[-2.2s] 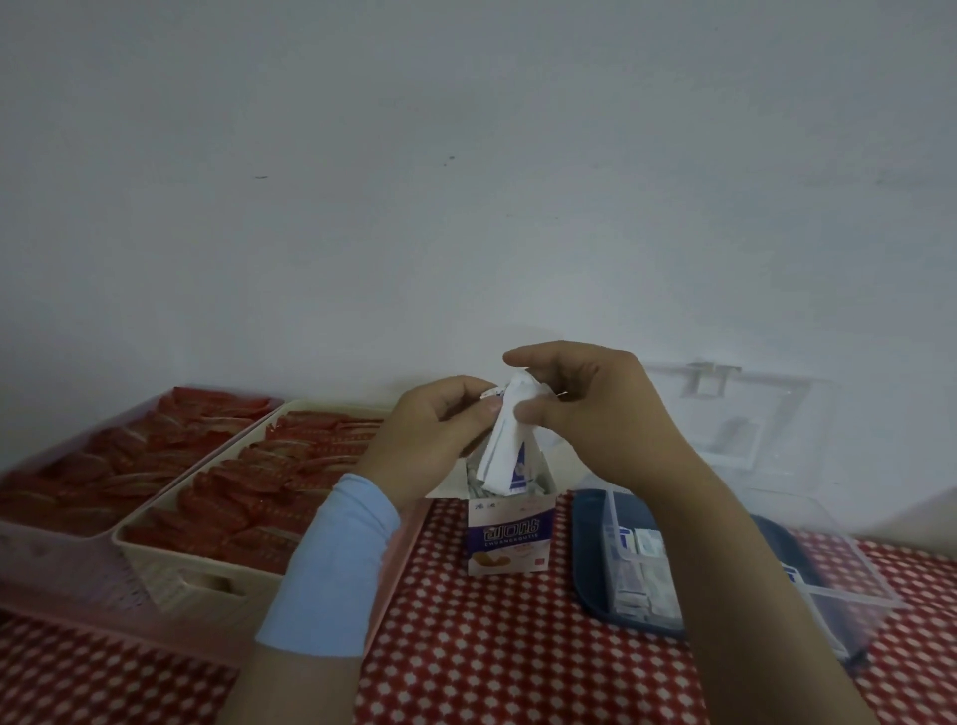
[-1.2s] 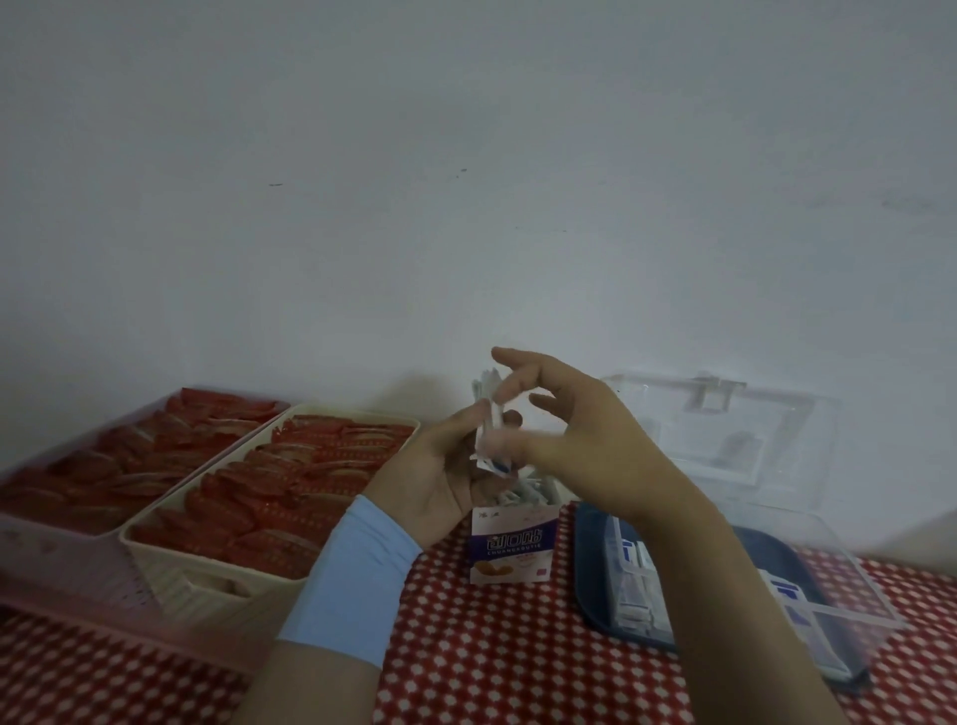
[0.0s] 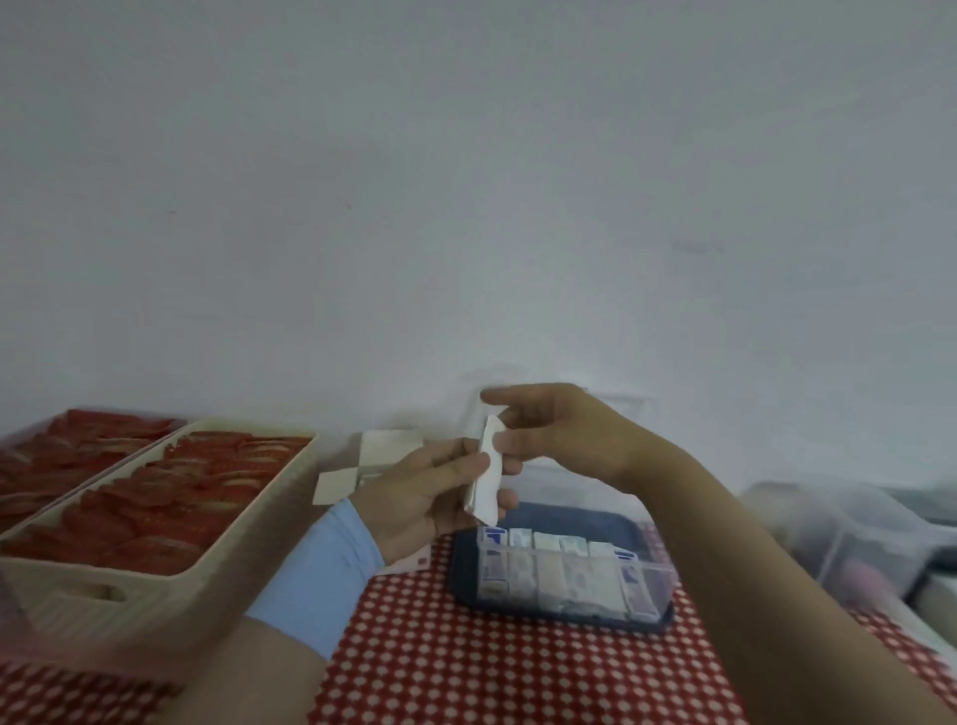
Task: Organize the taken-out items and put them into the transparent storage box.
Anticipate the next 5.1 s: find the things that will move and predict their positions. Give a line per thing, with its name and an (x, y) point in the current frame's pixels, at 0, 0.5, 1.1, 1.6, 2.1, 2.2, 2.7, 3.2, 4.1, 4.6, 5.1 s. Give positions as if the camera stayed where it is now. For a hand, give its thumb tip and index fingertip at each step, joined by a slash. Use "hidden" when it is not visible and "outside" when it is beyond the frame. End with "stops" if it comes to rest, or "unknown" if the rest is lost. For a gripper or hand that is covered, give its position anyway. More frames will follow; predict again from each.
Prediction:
stack of white wrapped bandages: (486, 469) (602, 485) (602, 563) (615, 586) (616, 579) (617, 579) (570, 575) stops
stack of white wrapped bandages: hidden hidden hidden hidden hidden hidden hidden hidden (408, 444) (401, 446) (361, 430)
left hand: (487, 455)/(509, 453) (600, 479)/(598, 474) (587, 543)/(559, 554) (623, 577)/(598, 586) (607, 581)/(578, 590) (606, 573)/(591, 577) (380, 436)/(403, 441) (364, 475)/(384, 461) (391, 444)/(392, 436) (390, 429)/(416, 439) (361, 416)/(379, 416)
right hand: (499, 441)/(483, 404) (611, 452)/(607, 458) (607, 526)/(605, 519) (610, 525)/(616, 526) (622, 527)/(617, 521) (619, 514)/(627, 517) (459, 434)/(437, 443) (401, 476)/(404, 480) (428, 425)/(416, 425) (422, 426)/(412, 425) (378, 401)/(368, 366)

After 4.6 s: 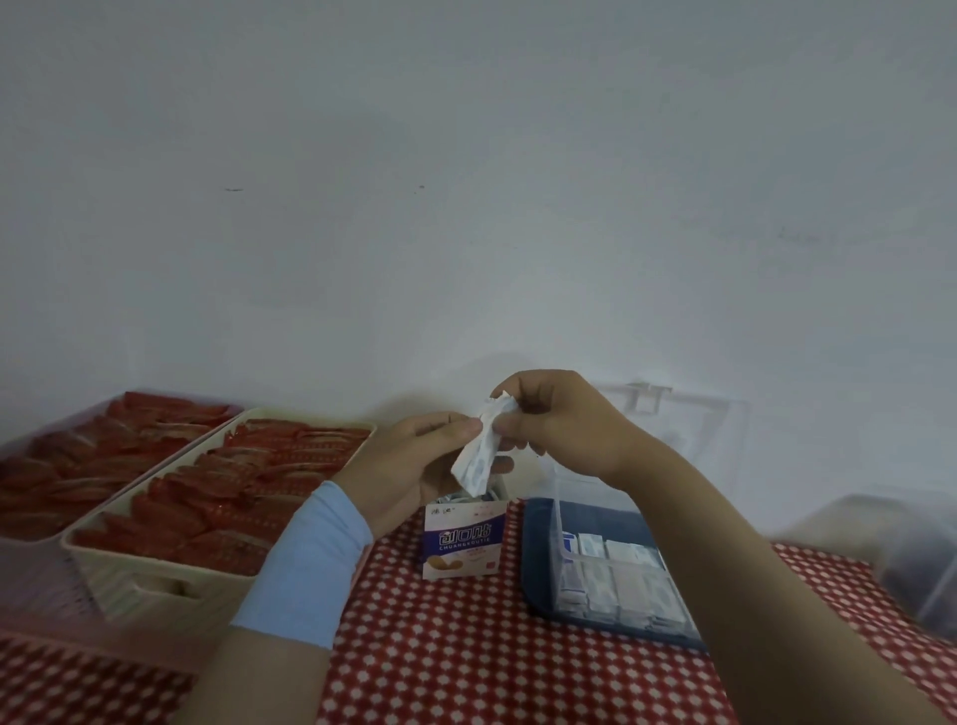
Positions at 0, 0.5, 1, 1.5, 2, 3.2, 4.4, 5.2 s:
stack of white wrapped bandages: (483, 445) (440, 427) (409, 423) (446, 443) (500, 448) (555, 491) (723, 587) (716, 601)
left hand: (476, 428)/(497, 438) (444, 412)/(456, 412) (422, 413)/(415, 418) (448, 420)/(457, 424) (495, 422)/(520, 426) (554, 471)/(574, 464) (747, 658)/(684, 613) (724, 638)/(689, 597)
right hand: (504, 424)/(493, 423) (457, 397)/(444, 358) (430, 467)/(465, 487) (483, 406)/(478, 413) (498, 406)/(500, 395) (568, 450)/(558, 457) (714, 535)/(705, 529) (718, 538)/(697, 522)

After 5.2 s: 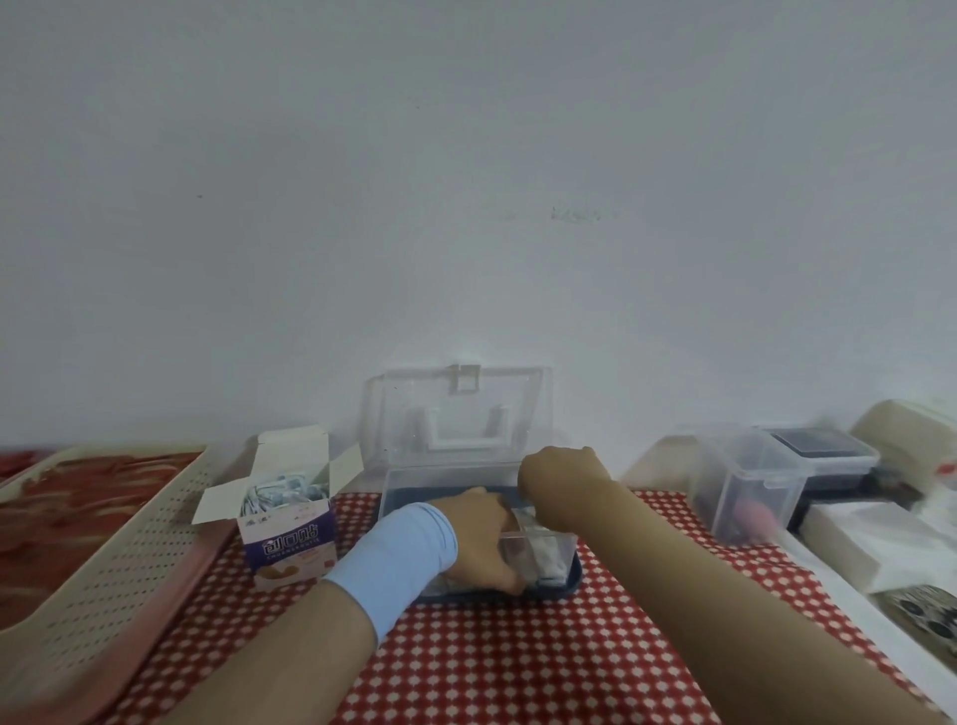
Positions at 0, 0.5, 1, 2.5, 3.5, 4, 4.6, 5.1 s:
stack of blue-and-white wrapped bandages: hidden hidden hidden (279, 466) (205, 447) (197, 453) (215, 441) (252, 453)
left hand: (528, 586)/(512, 555) (555, 589)/(540, 561) (374, 436)/(389, 434) (278, 476)/(280, 476) (245, 439)/(240, 446) (249, 439)/(232, 450) (252, 430)/(248, 440) (269, 436)/(310, 438)
right hand: (545, 496)/(532, 485) (540, 497)/(528, 500) (454, 417)/(443, 423) (316, 427)/(301, 431) (304, 442)/(295, 433) (314, 478)/(321, 469) (313, 423)/(283, 426) (281, 421)/(271, 385)

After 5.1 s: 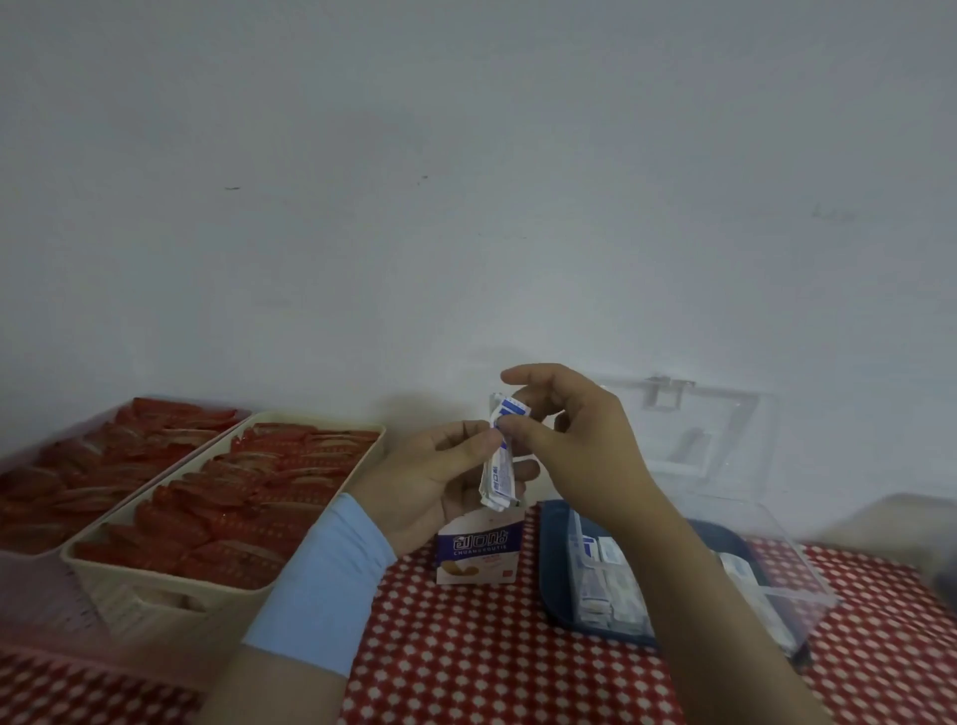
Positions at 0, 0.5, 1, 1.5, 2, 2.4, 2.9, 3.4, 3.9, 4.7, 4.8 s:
stack of blue-and-white wrapped bandages: (501, 451) (491, 443) (521, 446) (591, 485) (644, 491) (607, 530) (588, 569) (593, 577) stops
left hand: (497, 433)/(519, 439) (493, 427)/(518, 430) (533, 448)/(542, 451) (597, 464)/(609, 465) (544, 512)/(550, 451) (530, 506)/(511, 441) (568, 510)/(565, 550) (572, 509)/(570, 547) (578, 517)/(577, 552) (480, 537)/(469, 445) (480, 535)/(475, 451)
right hand: (504, 417)/(501, 378) (470, 509)/(497, 467) (502, 498)/(533, 472) (601, 450)/(583, 445) (653, 461)/(647, 473) (620, 509)/(618, 517) (591, 537)/(601, 538) (592, 536)/(614, 527) (610, 542)/(611, 533) (471, 475)/(463, 474) (464, 481)/(461, 483)

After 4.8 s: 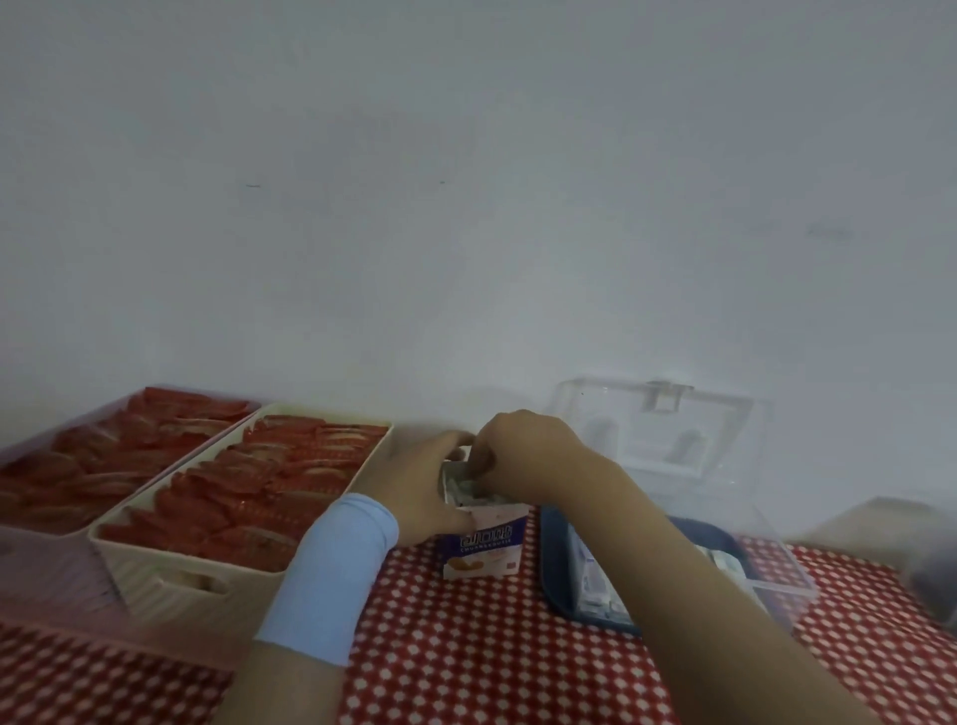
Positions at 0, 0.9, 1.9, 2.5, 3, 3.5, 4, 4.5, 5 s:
stack of white wrapped bandages: hidden (478, 468) (486, 426) (453, 426) (479, 440) (548, 474) (667, 475) (647, 558) (638, 572)
left hand: (489, 526)/(484, 447) (469, 449)/(467, 460) (481, 416)/(479, 417) (456, 405)/(466, 411) (485, 423)/(490, 439) (546, 464)/(548, 463) (621, 476)/(619, 477) (620, 576)/(576, 576) (633, 571)/(594, 585)
right hand: (473, 476)/(469, 477) (485, 458)/(482, 438) (490, 418)/(486, 418) (457, 437)/(485, 418) (447, 503)/(483, 455) (555, 442)/(542, 444) (652, 447)/(646, 449) (638, 528)/(640, 539) (626, 538)/(624, 526)

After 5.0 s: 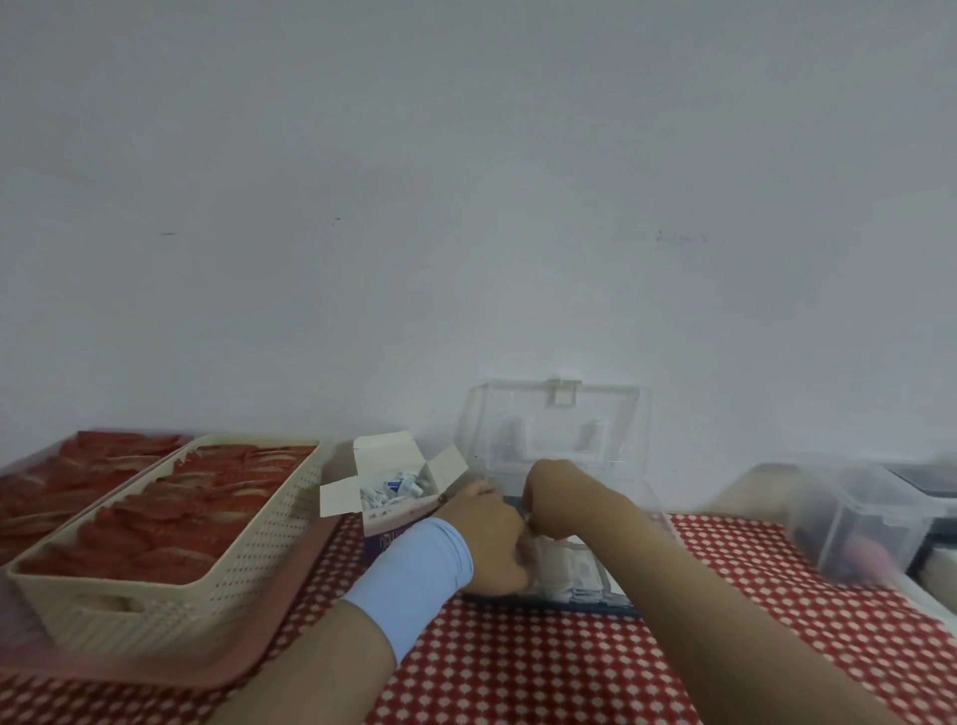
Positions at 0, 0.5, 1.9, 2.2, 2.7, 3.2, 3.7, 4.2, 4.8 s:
stack of white wrapped bandages: hidden hidden hidden (393, 475) (392, 465) (378, 446) (362, 437) (372, 445) (435, 463)
left hand: (528, 550)/(500, 568) (528, 526)/(532, 523) (364, 471)/(387, 470) (386, 477)/(389, 449) (393, 458)/(387, 451) (373, 448)/(395, 448) (361, 427)/(382, 422) (381, 432)/(401, 435) (427, 472)/(431, 468)
right hand: (532, 523)/(534, 514) (552, 484)/(534, 482) (386, 482)/(377, 480) (398, 463)/(381, 444) (399, 445)/(392, 445) (390, 419)/(374, 409) (351, 464)/(361, 382) (334, 504)/(343, 377) (449, 441)/(445, 447)

